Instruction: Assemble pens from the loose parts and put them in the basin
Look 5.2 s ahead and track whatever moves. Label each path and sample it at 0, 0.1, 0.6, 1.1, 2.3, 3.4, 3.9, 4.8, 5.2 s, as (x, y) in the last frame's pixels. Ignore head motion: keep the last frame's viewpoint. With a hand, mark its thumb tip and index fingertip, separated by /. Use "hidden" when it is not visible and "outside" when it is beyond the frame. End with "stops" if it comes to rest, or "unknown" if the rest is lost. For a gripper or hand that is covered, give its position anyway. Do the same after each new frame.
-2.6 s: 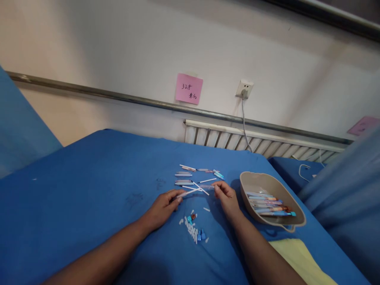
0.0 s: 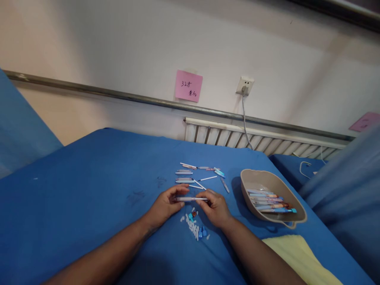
grey pen with white refill: (188, 199) (190, 199) (189, 198) (229, 184) hidden hidden hidden hidden hidden
translucent rear pen barrel: (201, 199) (202, 199) (201, 198) (240, 189) hidden hidden hidden hidden hidden
white ink refill: (195, 188) (195, 188) (195, 188) (195, 188) (195, 188) (192, 185) (188, 192) (196, 185) (196, 183)
left hand: (188, 202)/(187, 193) (186, 197)/(187, 193) (187, 200)/(187, 195) (186, 196)/(189, 189) (172, 185)/(173, 182) (177, 190)/(177, 187) (169, 183)/(170, 180) (177, 184)/(180, 181) (179, 183)/(181, 178)
right hand: (198, 201)/(195, 200) (198, 201)/(195, 200) (199, 200)/(195, 196) (242, 194)/(237, 190) (216, 187)/(215, 187) (200, 190)/(196, 184) (198, 195)/(194, 193) (201, 191)/(198, 191) (202, 187)/(199, 189)

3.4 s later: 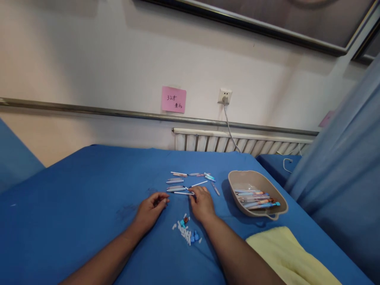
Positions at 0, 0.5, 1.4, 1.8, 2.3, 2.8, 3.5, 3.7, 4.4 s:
light blue front pen barrel: (175, 190) (175, 190) (175, 190) (175, 190) (174, 194) (175, 196) (176, 201) (177, 200) (177, 205)
white ink refill: (183, 193) (180, 201) (187, 193) (187, 191) (191, 191) (187, 195) (187, 199) (190, 197) (187, 201)
left hand: (168, 200)/(169, 197) (161, 194)/(161, 191) (169, 194)/(172, 191) (171, 193)/(173, 188) (170, 196)/(171, 196) (173, 198)/(174, 197) (180, 202)/(180, 197) (179, 202)/(180, 200) (182, 206)/(185, 207)
right hand: (191, 197)/(187, 192) (190, 202)/(187, 201) (192, 198)/(190, 198) (193, 194)/(191, 197) (199, 189)/(197, 194) (195, 191)/(192, 196) (187, 196)/(187, 196) (188, 195)/(188, 197) (184, 201)/(183, 201)

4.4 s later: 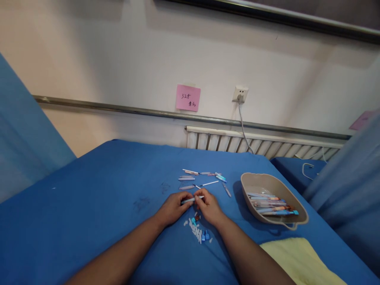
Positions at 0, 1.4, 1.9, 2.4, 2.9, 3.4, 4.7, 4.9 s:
light blue front pen barrel: (189, 200) (189, 201) (191, 199) (191, 196) (186, 196) (185, 195) (183, 192) (183, 192)
white ink refill: (199, 198) (198, 198) (201, 195) (199, 192) (197, 192) (197, 190) (194, 188) (195, 188)
blue rear pen barrel: (221, 178) (221, 178) (221, 178) (221, 178) (220, 177) (220, 178) (204, 186) (205, 187)
left hand: (194, 202)/(196, 203) (195, 202)/(197, 203) (193, 201)/(195, 203) (193, 198)/(194, 200) (190, 198)/(192, 196) (190, 196)/(192, 197) (189, 193)/(190, 192) (189, 194)/(191, 193)
right hand: (195, 197)/(194, 197) (194, 199)/(193, 197) (200, 192)/(198, 188) (210, 185)/(206, 183) (225, 184)/(224, 179) (223, 185)/(222, 176) (207, 187)/(204, 186) (206, 189)/(203, 187)

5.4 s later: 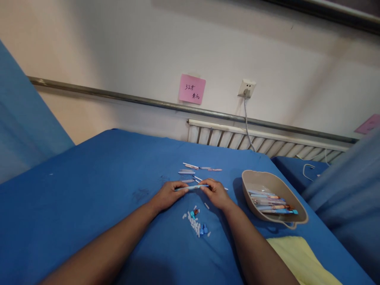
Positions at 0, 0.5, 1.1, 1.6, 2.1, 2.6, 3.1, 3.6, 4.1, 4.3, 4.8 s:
light blue front pen barrel: (185, 188) (189, 189) (189, 187) (189, 190) (186, 182) (188, 198) (196, 204) stops
blue rear pen barrel: (201, 186) (199, 189) (200, 187) (200, 189) (191, 177) (196, 193) (205, 200) stops
small translucent pen cap: (207, 206) (207, 206) (207, 206) (207, 205) (207, 204) (208, 200) (213, 199) (212, 201) stops
left hand: (188, 190)/(191, 191) (189, 186)/(187, 189) (188, 184)/(188, 185) (192, 192)/(193, 192) (188, 187)/(185, 186) (190, 202)/(189, 204) (194, 207)/(196, 211) stops
right hand: (201, 188)/(198, 186) (198, 189)/(195, 188) (199, 188)/(195, 187) (196, 190)/(195, 186) (209, 204)/(208, 202) (209, 201)/(206, 201) (215, 196)/(214, 196) (214, 199)/(212, 199) (213, 197)/(213, 198) (213, 198)/(212, 199) (209, 201)/(208, 198)

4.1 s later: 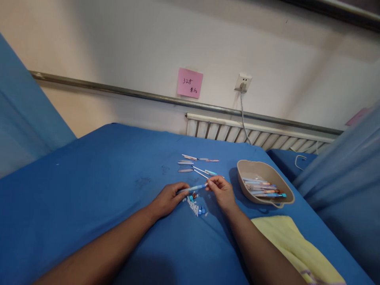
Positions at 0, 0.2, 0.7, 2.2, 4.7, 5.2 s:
left hand: (190, 192)/(194, 195) (190, 192)/(193, 195) (190, 190)/(192, 195) (189, 190)/(190, 192) (263, 182)/(260, 181) (263, 184)/(262, 181)

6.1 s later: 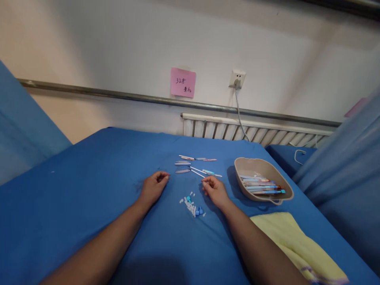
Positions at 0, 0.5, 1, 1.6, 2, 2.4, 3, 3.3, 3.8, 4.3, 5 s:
pinkish grey front pen barrel: (183, 171) (183, 171) (183, 171) (183, 172) (184, 171) (182, 170) (184, 171) (185, 172) (186, 174) (186, 178) (185, 181)
left hand: (169, 177)/(169, 177) (179, 176)/(182, 168) (182, 172)/(182, 173) (185, 172)/(186, 173) (186, 172)/(186, 173) (184, 171)/(184, 172) (184, 173)/(184, 173) (185, 174)/(186, 173) (185, 176)/(187, 174) (189, 181)/(191, 180) (188, 184)/(192, 182)
right hand: (203, 182)/(202, 182) (201, 187)/(199, 187) (200, 188)/(198, 188) (202, 179)/(200, 175) (202, 182)/(199, 182) (199, 183)/(197, 183) (208, 169)/(207, 175) (210, 168)/(208, 174) (208, 169)/(207, 175) (198, 177)/(194, 176) (199, 176)/(196, 176)

